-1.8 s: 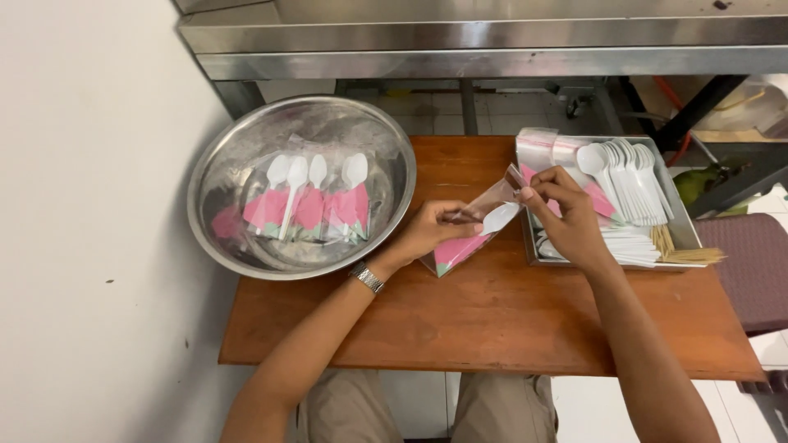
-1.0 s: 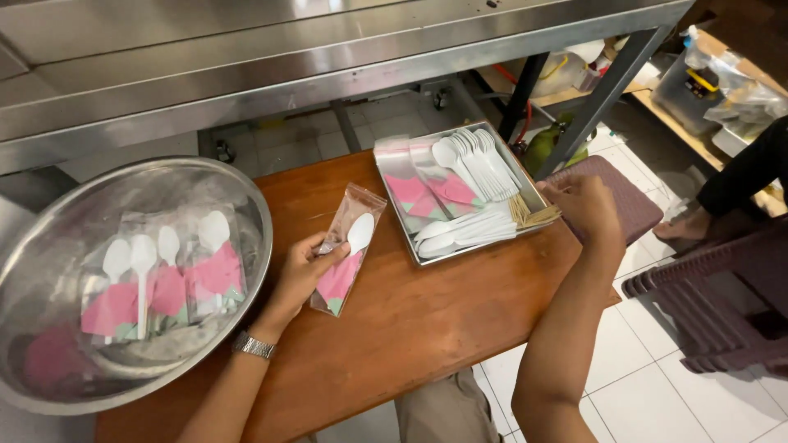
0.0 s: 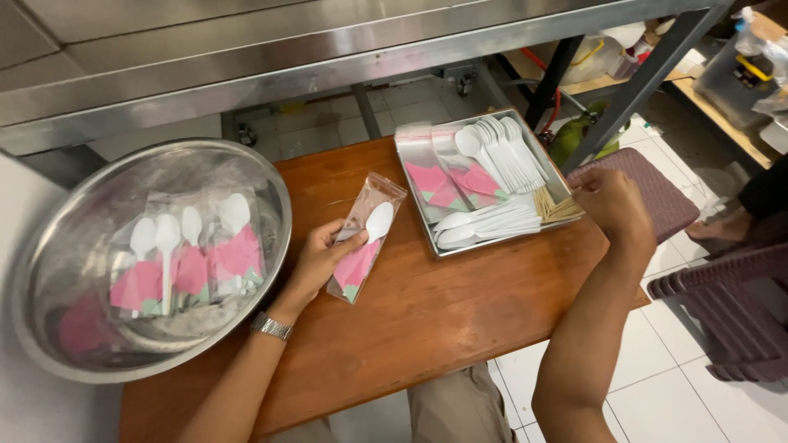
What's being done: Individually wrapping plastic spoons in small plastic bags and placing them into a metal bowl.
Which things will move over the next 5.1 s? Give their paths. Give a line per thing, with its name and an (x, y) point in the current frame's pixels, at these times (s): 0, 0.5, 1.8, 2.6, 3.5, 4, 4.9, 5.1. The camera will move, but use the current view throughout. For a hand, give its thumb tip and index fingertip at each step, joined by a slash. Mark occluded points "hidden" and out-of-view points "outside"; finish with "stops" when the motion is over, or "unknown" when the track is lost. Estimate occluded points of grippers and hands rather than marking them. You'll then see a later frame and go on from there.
clear bag with pink napkin and white spoon: (366, 239) (365, 239) (374, 235) (365, 239) (367, 244) (365, 241) (377, 216) (379, 219)
left hand: (367, 234)/(367, 236) (367, 236)/(364, 239) (370, 215)/(370, 206) (369, 216)/(369, 208) (368, 220)/(372, 213) (365, 217)/(372, 208) stops
right hand: (586, 195)/(573, 192) (586, 196)/(580, 199) (455, 139)/(457, 130) (396, 200)/(393, 194) (389, 230)/(396, 222) (392, 219)/(391, 211) (391, 206)/(389, 193) (398, 202)/(398, 198)

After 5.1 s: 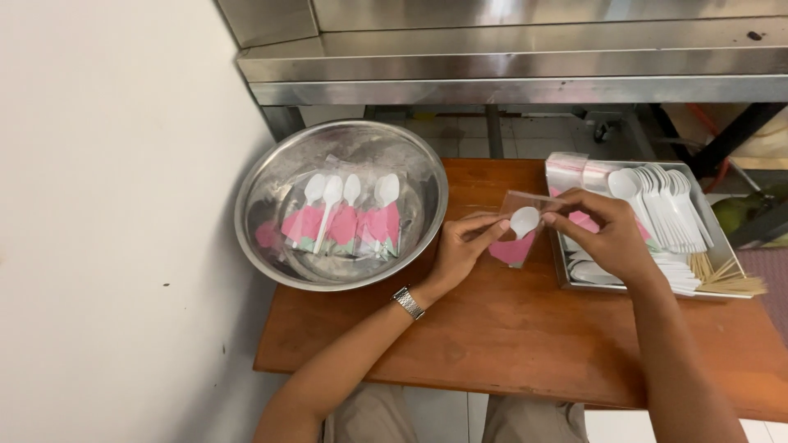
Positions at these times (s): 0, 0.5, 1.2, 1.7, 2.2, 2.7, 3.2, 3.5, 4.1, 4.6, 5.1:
clear bag with pink napkin and white spoon: (520, 230) (516, 241) (363, 157) (366, 209) stops
clear bag with pink napkin: hidden hidden hidden hidden (616, 217) (616, 217) (606, 214) (628, 216) (502, 232) (499, 252) (507, 253)
left hand: (506, 227)/(513, 217) (507, 237)/(509, 231) (363, 145)/(367, 128) (364, 190)/(360, 184) (387, 145)/(386, 134) (518, 260)/(524, 251) (504, 251)/(505, 246) (503, 245)/(506, 246) (494, 218)/(493, 215) (500, 223)/(505, 220) (506, 224)/(511, 217)
right hand: (546, 219)/(546, 216) (566, 208)/(553, 216) (600, 184)/(568, 202) (585, 183)/(563, 203) (710, 156)/(665, 174) (602, 210)/(605, 200) (608, 224)/(614, 221) (647, 192)/(647, 188) (523, 246)/(511, 247) (635, 206)/(646, 206) (641, 209)/(641, 211)

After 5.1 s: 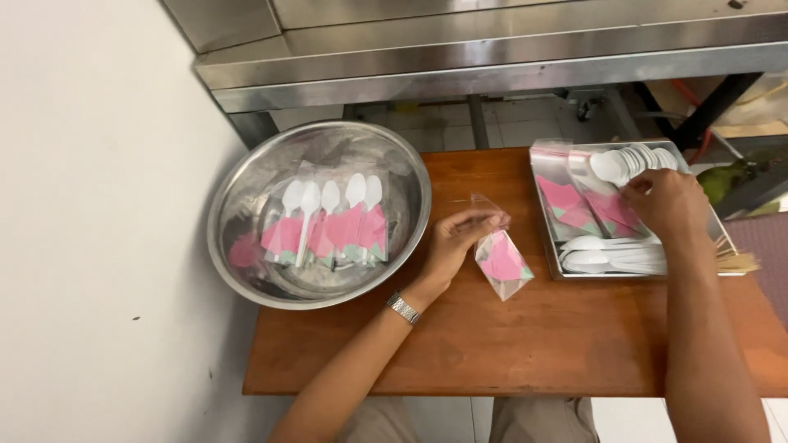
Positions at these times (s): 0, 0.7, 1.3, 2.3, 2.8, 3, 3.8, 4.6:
clear bag with pink napkin: (500, 252) (501, 269) (497, 272) (490, 262) (485, 256) (484, 257) (490, 260) (495, 252)
white plastic spoon: (619, 180) (592, 170) (580, 174) (540, 206) (525, 219) (521, 224) (507, 248) (507, 244)
left hand: (497, 222)/(501, 214) (514, 236)/(511, 232) (526, 248)/(516, 240) (519, 241)/(514, 219) (509, 244)/(507, 218) (510, 245)/(508, 221) (521, 251)/(514, 220) (521, 247)/(514, 214)
right hand: (632, 193)/(632, 194) (576, 187)/(646, 125) (555, 191)/(620, 137) (548, 191)/(568, 149) (542, 193)/(550, 164) (540, 195)/(541, 178) (523, 204)/(533, 208) (534, 203)/(534, 204)

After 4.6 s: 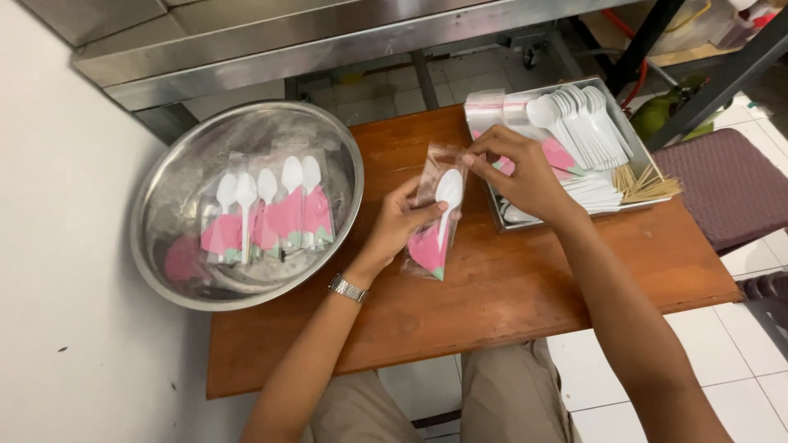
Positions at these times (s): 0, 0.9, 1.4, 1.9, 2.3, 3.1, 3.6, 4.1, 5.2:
clear bag with pink napkin: (435, 217) (441, 204) (432, 198) (434, 198) (433, 196) stops
white plastic spoon: (446, 207) (451, 192) (443, 188) stops
left hand: (459, 207)/(451, 174) (463, 218)/(454, 194) (451, 207)/(451, 184) (452, 208)/(453, 191) (448, 208)/(447, 185) (446, 209)/(443, 193) (437, 196)/(444, 188) (444, 202)/(445, 196) (440, 196)/(445, 195)
right hand: (465, 161)/(465, 162) (509, 136)/(509, 120) (640, 157)/(660, 167) (644, 169)/(647, 166) (648, 159)/(653, 155) (662, 141)/(661, 136) (628, 86)/(646, 90) (492, 118)/(504, 109) (468, 171)/(467, 151)

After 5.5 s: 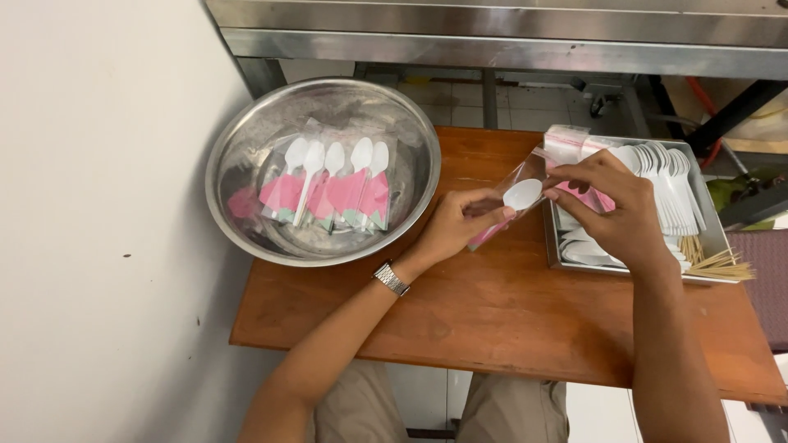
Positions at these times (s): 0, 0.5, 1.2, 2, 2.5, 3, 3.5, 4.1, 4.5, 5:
clear bag with pink napkin: (506, 204) (510, 194) (520, 190) (327, 125) (296, 169) (289, 168) stops
white plastic spoon: (512, 203) (514, 195) (523, 191) (335, 125) (304, 163) stops
clear bag with pink napkin: hidden hidden hidden hidden hidden (600, 195) (595, 187) (588, 191) (612, 189) (492, 206)
left hand: (512, 213)/(518, 204) (511, 208)/(511, 201) (507, 205)/(506, 195) (329, 118)/(329, 96) (275, 144)/(279, 138) (494, 216)/(500, 203) (474, 234)/(476, 233) (476, 235)/(474, 235) (476, 235)/(476, 235) (473, 198)/(477, 189)
right hand: (547, 196)/(549, 175) (564, 174)/(607, 136) (527, 200)/(537, 200) (606, 143)/(564, 156) (578, 149)/(555, 165) (627, 147)/(631, 152) (583, 203)/(588, 190) (602, 199)/(594, 187) (654, 172)/(644, 159) (495, 215)/(496, 204)

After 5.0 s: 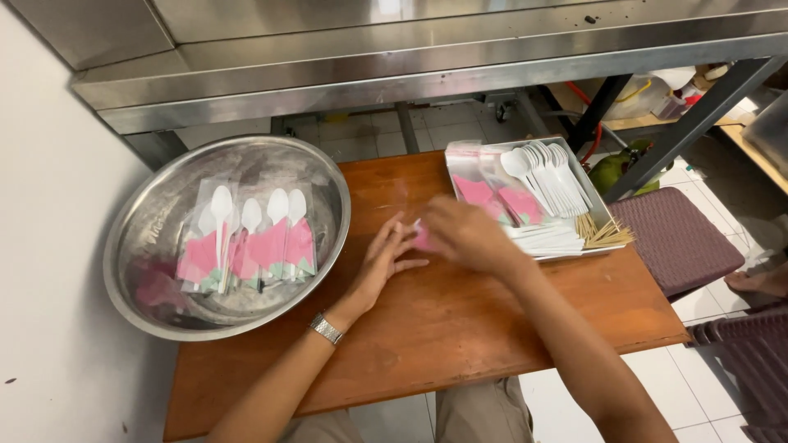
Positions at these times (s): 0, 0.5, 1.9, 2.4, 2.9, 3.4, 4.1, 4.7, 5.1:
clear bag with pink napkin: (419, 230) (407, 260) (405, 266) (408, 274) (408, 273) (407, 272) (407, 269) stops
white plastic spoon: (527, 176) (508, 174) (548, 134) (463, 192) (452, 208) (441, 218) (434, 224) (418, 250) (417, 254)
left hand: (400, 226)/(404, 215) (404, 227)/(421, 221) (415, 243)/(422, 243) (425, 251)/(431, 250) (424, 253)/(431, 248) (421, 248)/(430, 242) (425, 240)/(431, 229) (431, 253)/(429, 234) (414, 246)/(411, 235)
right hand: (424, 237)/(422, 227) (489, 170)/(490, 163) (532, 153)/(579, 105) (470, 177)/(469, 169) (460, 186)/(465, 181) (449, 197)/(451, 184) (436, 209)/(445, 185) (429, 211)/(434, 213) (520, 168)/(526, 164)

